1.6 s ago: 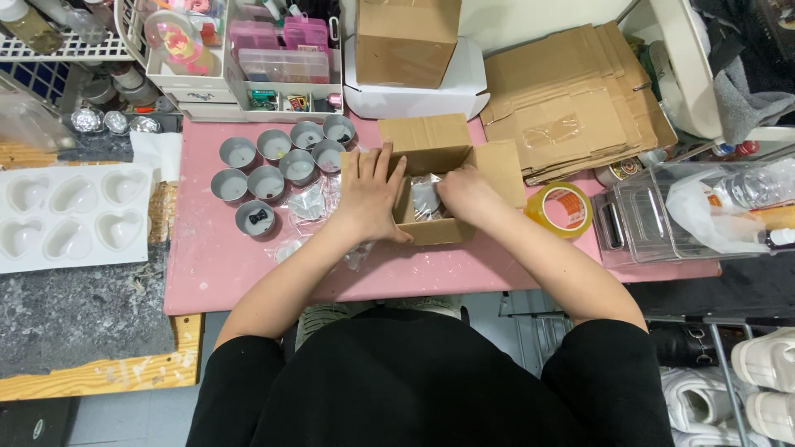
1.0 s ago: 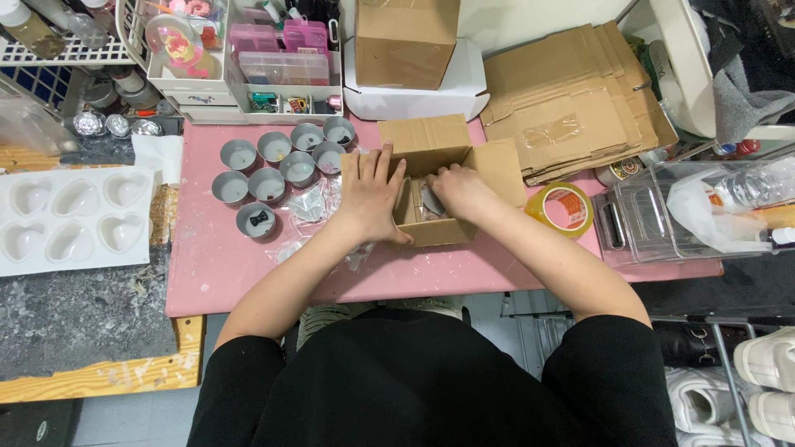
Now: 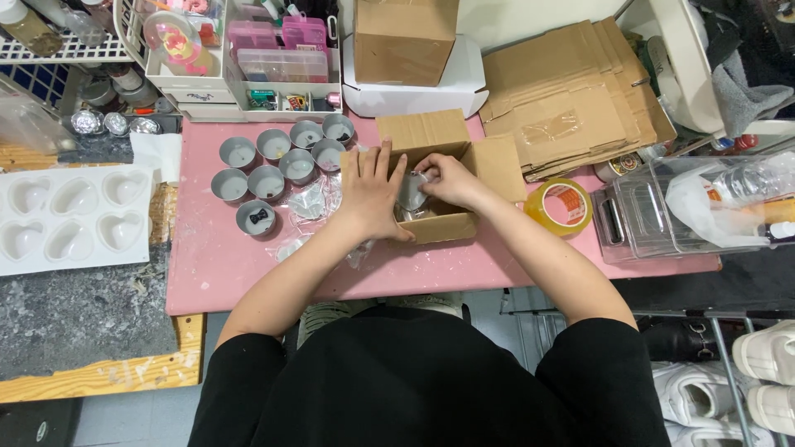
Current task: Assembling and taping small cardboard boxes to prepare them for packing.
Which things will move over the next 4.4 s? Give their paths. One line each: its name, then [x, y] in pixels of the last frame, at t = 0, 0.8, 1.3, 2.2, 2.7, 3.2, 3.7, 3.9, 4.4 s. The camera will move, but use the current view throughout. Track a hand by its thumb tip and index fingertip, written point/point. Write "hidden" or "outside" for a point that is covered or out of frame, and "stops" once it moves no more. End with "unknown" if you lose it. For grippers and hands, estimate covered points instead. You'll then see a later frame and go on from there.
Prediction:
small gray tin cup: [328, 154] [328, 154] [328, 154] [324, 150] [325, 140] [439, 173] [437, 177] [440, 179] [448, 184]
left hand: [407, 243]/[400, 155] [410, 242]/[401, 153] [419, 230]/[397, 145] [407, 233]/[393, 151] [408, 234]/[390, 160] [411, 236]/[393, 154] [411, 235]/[392, 154] [412, 234]/[396, 161] [411, 233]/[384, 148]
right hand: [421, 186]/[421, 174] [421, 187]/[421, 174] [464, 179]/[474, 142] [329, 171]/[330, 134] [338, 164]/[326, 115] [453, 194]/[444, 162] [455, 193]/[448, 163] [419, 179]/[411, 149] [300, 181]/[305, 140]

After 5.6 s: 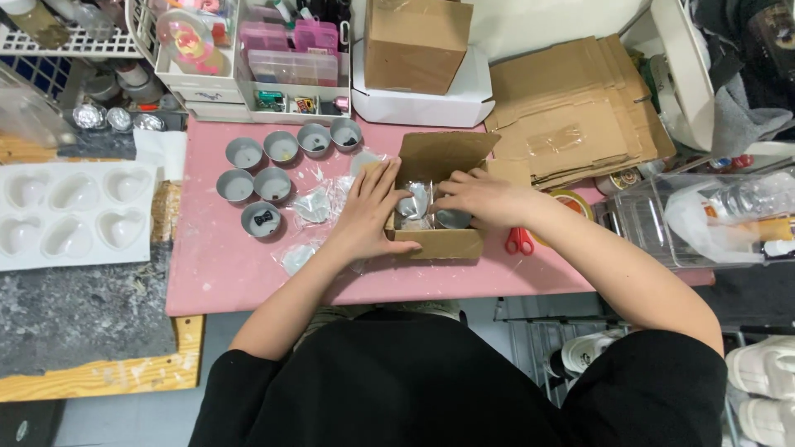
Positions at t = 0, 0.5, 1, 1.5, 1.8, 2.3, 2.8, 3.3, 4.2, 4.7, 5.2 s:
small cardboard box: [440, 209] [440, 209] [451, 211] [448, 215] [451, 216] [452, 220] [445, 214] [449, 215] [471, 210] [451, 211] [450, 210]
yellow packing tape roll: [566, 209] [566, 209] [566, 209] [566, 209] [566, 209] [566, 209] [566, 209] [566, 209] [551, 221] [492, 206] [491, 198]
left hand: [417, 247]/[407, 193] [421, 250]/[410, 197] [415, 249]/[356, 177] [381, 225]/[339, 181] [422, 237]/[426, 201] [411, 247]/[423, 223] [408, 220]/[390, 192] [421, 217]/[430, 187] [452, 211]/[461, 194] [460, 234]/[460, 177] [453, 202]/[450, 194]
right hand: [475, 225]/[434, 213] [476, 220]/[444, 214] [510, 217]/[529, 174] [498, 221]/[525, 169] [460, 232]/[462, 182] [477, 181]/[512, 136] [469, 192]/[462, 186] [469, 206]/[463, 186] [557, 244]/[578, 231] [479, 230]/[485, 208] [481, 235]/[482, 211]

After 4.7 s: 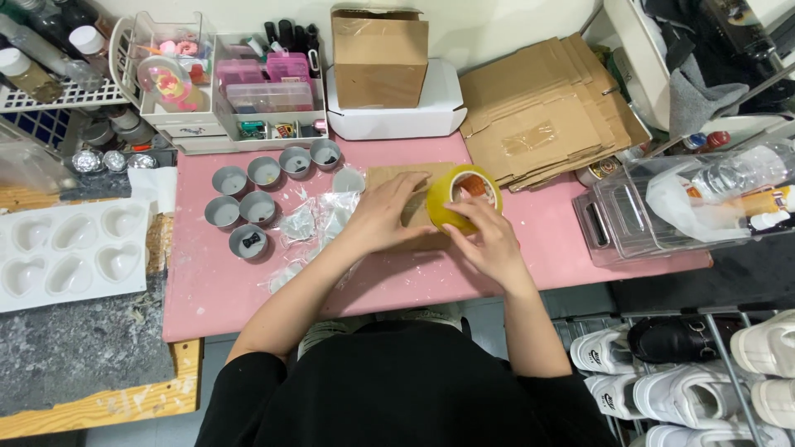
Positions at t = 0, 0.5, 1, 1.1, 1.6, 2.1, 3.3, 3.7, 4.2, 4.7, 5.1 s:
small cardboard box: [410, 206] [411, 206] [409, 206] [409, 206] [415, 201] [415, 165] stops
yellow packing tape roll: [463, 201] [462, 194] [459, 191] [456, 183] [487, 205] [469, 260] [436, 244] [432, 244] [428, 251] [425, 252] [557, 232]
red-handled scissors: [499, 224] [499, 224] [499, 224] [499, 224] [499, 224] [499, 224] [516, 229] [523, 231] [500, 254] [479, 245] [489, 241]
left hand: [432, 230]/[426, 176] [423, 201]/[420, 193] [415, 192]/[418, 186] [413, 183]/[415, 178] [452, 191]/[448, 186] [463, 228]/[457, 225] [448, 216]/[443, 216] [448, 220]/[441, 219] [440, 220]/[433, 219] [435, 221]/[429, 221] [447, 202]/[441, 197]
right hand: [449, 225]/[451, 202] [453, 230]/[450, 206] [464, 231]/[460, 205] [464, 221]/[462, 199] [498, 239]/[508, 220] [475, 280]/[492, 247] [515, 244]/[527, 238] [528, 246]/[538, 238] [510, 291]/[518, 250] [497, 273]/[508, 248] [509, 259]/[521, 248]

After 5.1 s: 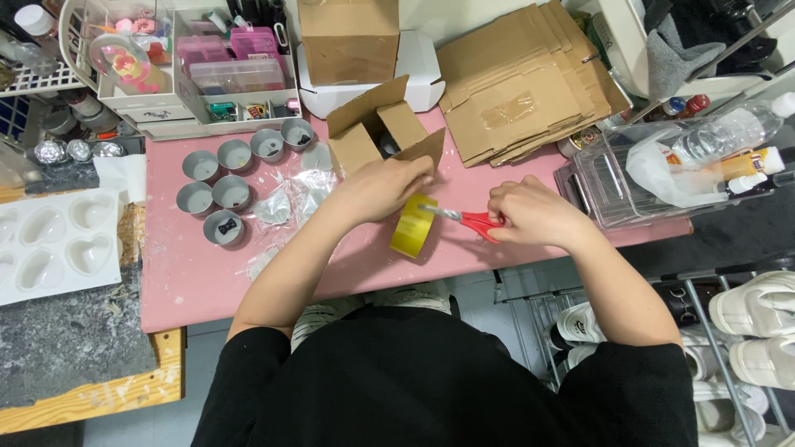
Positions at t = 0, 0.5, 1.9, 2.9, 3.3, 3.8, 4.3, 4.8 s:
small cardboard box: [384, 138] [384, 138] [384, 138] [368, 165] stops
red-handled scissors: [467, 220] [492, 204] hidden [486, 184] stops
strip of clear tape: [426, 178] [419, 180] [429, 194] [404, 168] [437, 143] [381, 153] stops
left hand: [428, 181]/[422, 177] [419, 179]/[412, 182] [418, 202]/[427, 201] [365, 164]/[361, 114] [375, 179]/[374, 155] stops
right hand: [494, 237]/[506, 225] [507, 220]/[513, 212] [442, 209]/[437, 175] [407, 180]/[400, 171] [442, 156]/[430, 154] [392, 158]/[384, 151] [410, 164]/[382, 158] [404, 165]/[381, 159]

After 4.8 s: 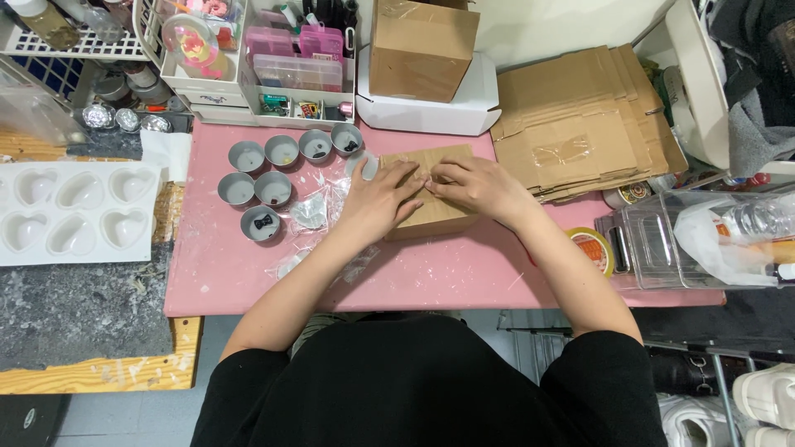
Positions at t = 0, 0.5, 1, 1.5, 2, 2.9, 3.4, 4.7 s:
small cardboard box: [430, 191] [430, 192] [430, 190] [432, 189] [433, 182] [449, 195] [524, 111] [504, 59]
small cardboard box: [422, 50] [422, 50] [422, 50] [422, 50] [422, 50] [422, 50] [422, 50] [409, 38]
strip of clear tape: [430, 181] [426, 177] [425, 175] [428, 177] [431, 169] [453, 184] hidden hidden
left hand: [418, 204]/[421, 176] [416, 202]/[415, 167] [417, 203]/[417, 167] [414, 189]/[421, 170] [420, 179]/[414, 140] [444, 194]/[438, 148] [414, 116]/[392, 67] [392, 81]/[356, 31]
right hand: [451, 194]/[429, 184] [427, 226]/[420, 190] [430, 224]/[431, 177] [437, 195]/[434, 182] [445, 172]/[457, 132] [476, 202]/[503, 148] [498, 160]/[590, 115] [436, 65]/[467, 4]

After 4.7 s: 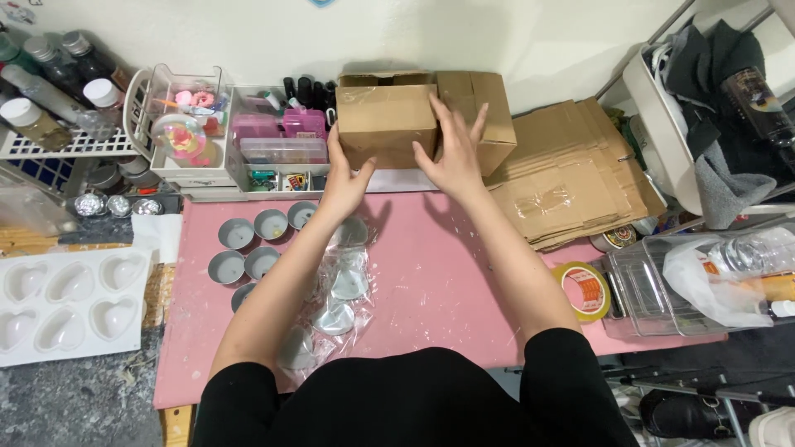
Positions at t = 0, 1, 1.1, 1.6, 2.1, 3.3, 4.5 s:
small cardboard box: [386, 122] [444, 279] [445, 279] [434, 276] [432, 276] [434, 295] [420, 233]
left hand: [373, 160]/[336, 119] [419, 293]/[397, 255] [431, 288]/[419, 249] [430, 288]/[429, 253] [427, 291]/[428, 274] [413, 339]/[422, 309] [385, 256]/[365, 216]
right hand: [413, 145]/[435, 94] [480, 292]/[480, 282] [474, 294]/[474, 281] [462, 291]/[451, 258] [460, 294]/[438, 277] [474, 315]/[496, 259] [451, 262]/[478, 215]

